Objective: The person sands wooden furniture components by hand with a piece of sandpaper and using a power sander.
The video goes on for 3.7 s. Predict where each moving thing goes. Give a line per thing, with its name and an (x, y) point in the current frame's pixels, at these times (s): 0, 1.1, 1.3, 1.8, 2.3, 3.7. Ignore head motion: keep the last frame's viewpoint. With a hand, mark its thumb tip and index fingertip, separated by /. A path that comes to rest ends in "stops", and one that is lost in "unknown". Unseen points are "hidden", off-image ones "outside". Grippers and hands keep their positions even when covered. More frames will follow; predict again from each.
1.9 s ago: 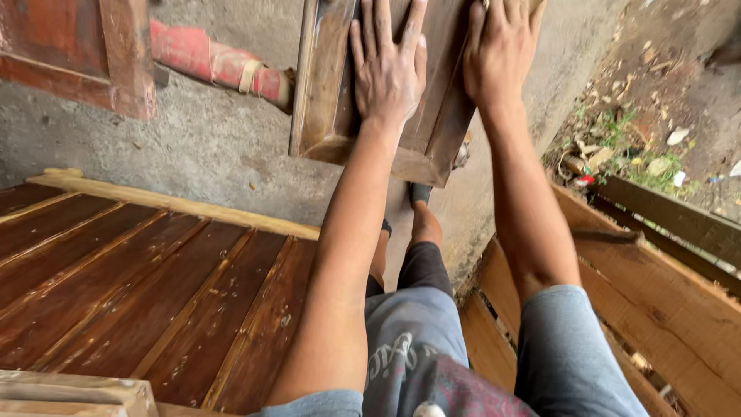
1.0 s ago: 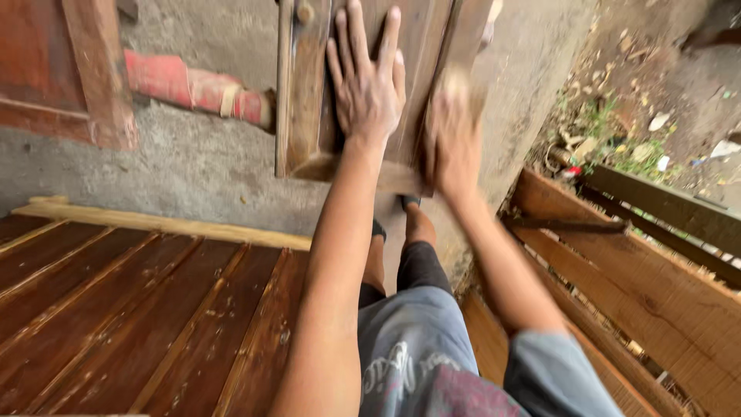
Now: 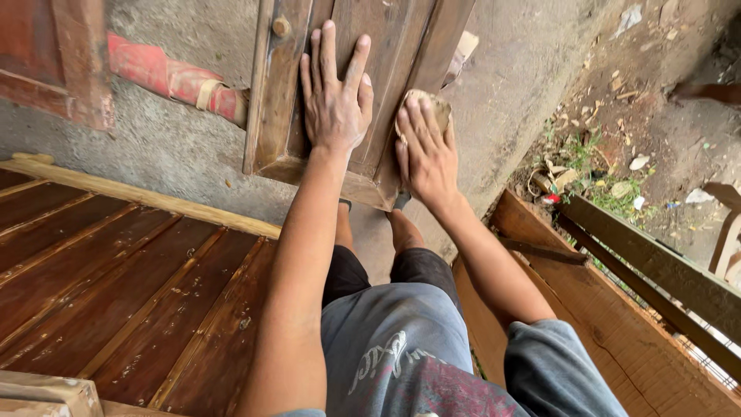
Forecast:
folded piece of sandpaper: (428, 112) (470, 12) (473, 6) (443, 67) outside hidden
left hand: (361, 75)/(364, 38) (399, 19)/outside (397, 31)/outside (396, 30)/outside (399, 31)/outside (389, 30)/outside
right hand: (402, 137)/(407, 104) (446, 26)/outside (439, 52)/(452, 12) (433, 76)/(429, 41) outside (452, 44)/(440, 4)

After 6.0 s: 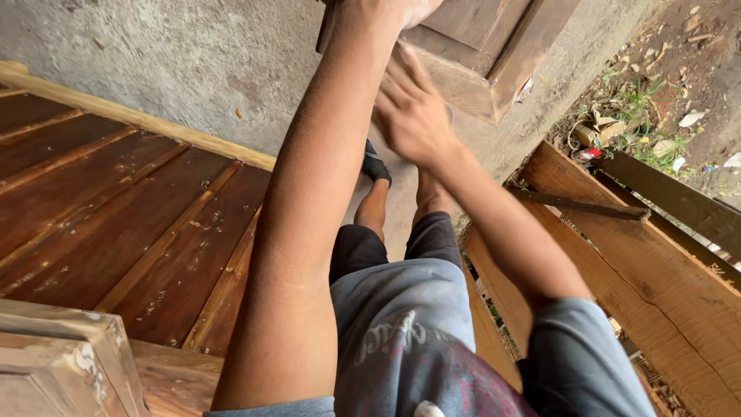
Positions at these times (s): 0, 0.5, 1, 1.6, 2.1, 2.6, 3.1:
folded piece of sandpaper: hidden (467, 87) (565, 146) (579, 195) (592, 241) (593, 260) (639, 273)
right hand: (391, 112)/(385, 79) (441, 122)/(437, 84) (544, 177)/(546, 139) (520, 354)/(511, 360) (591, 259)/(587, 250) (635, 282)/(589, 275) (630, 296)/(610, 276)

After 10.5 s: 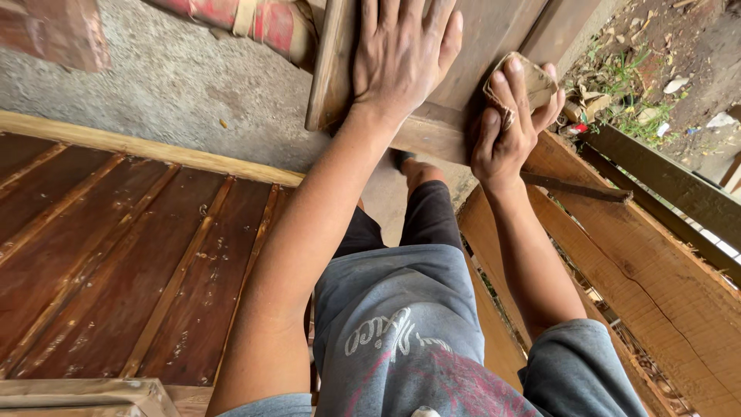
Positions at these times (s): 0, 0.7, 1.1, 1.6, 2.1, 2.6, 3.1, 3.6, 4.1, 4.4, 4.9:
folded piece of sandpaper: (523, 87) (529, 78) (522, 79) (515, 83) (517, 79) (514, 79) (515, 78) (516, 78) (525, 74) (496, 107) (418, 162)
right hand: (497, 104)/(497, 71) (502, 104)/(500, 70) (494, 110)/(493, 74) (488, 113)/(486, 74) (489, 111)/(489, 72) (491, 113)/(487, 71) (489, 112)/(488, 71) (490, 113)/(489, 72) (515, 108)/(502, 81) (526, 92)/(510, 97) (405, 176)/(414, 152)

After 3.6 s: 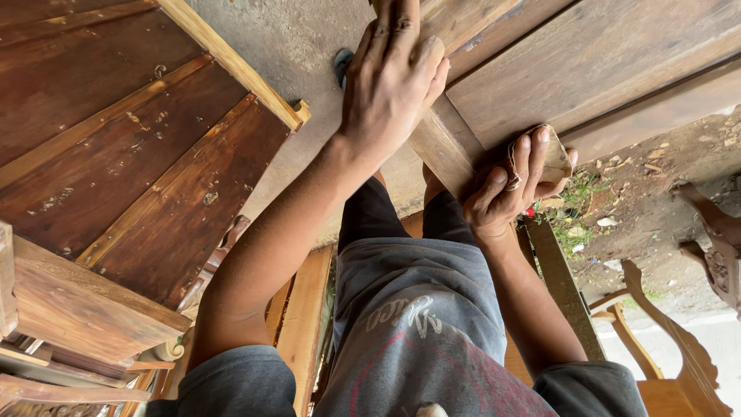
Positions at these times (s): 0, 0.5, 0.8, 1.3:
folded piece of sandpaper: (544, 156) (555, 159) (519, 171) (428, 176)
left hand: (442, 50)/(419, 45) (428, 51)/(412, 22) (486, 169)/(481, 151) (407, 180)/(405, 173)
right hand: (506, 171)/(527, 136) (530, 181)/(533, 151) (549, 175)/(530, 169) (409, 181)/(428, 165)

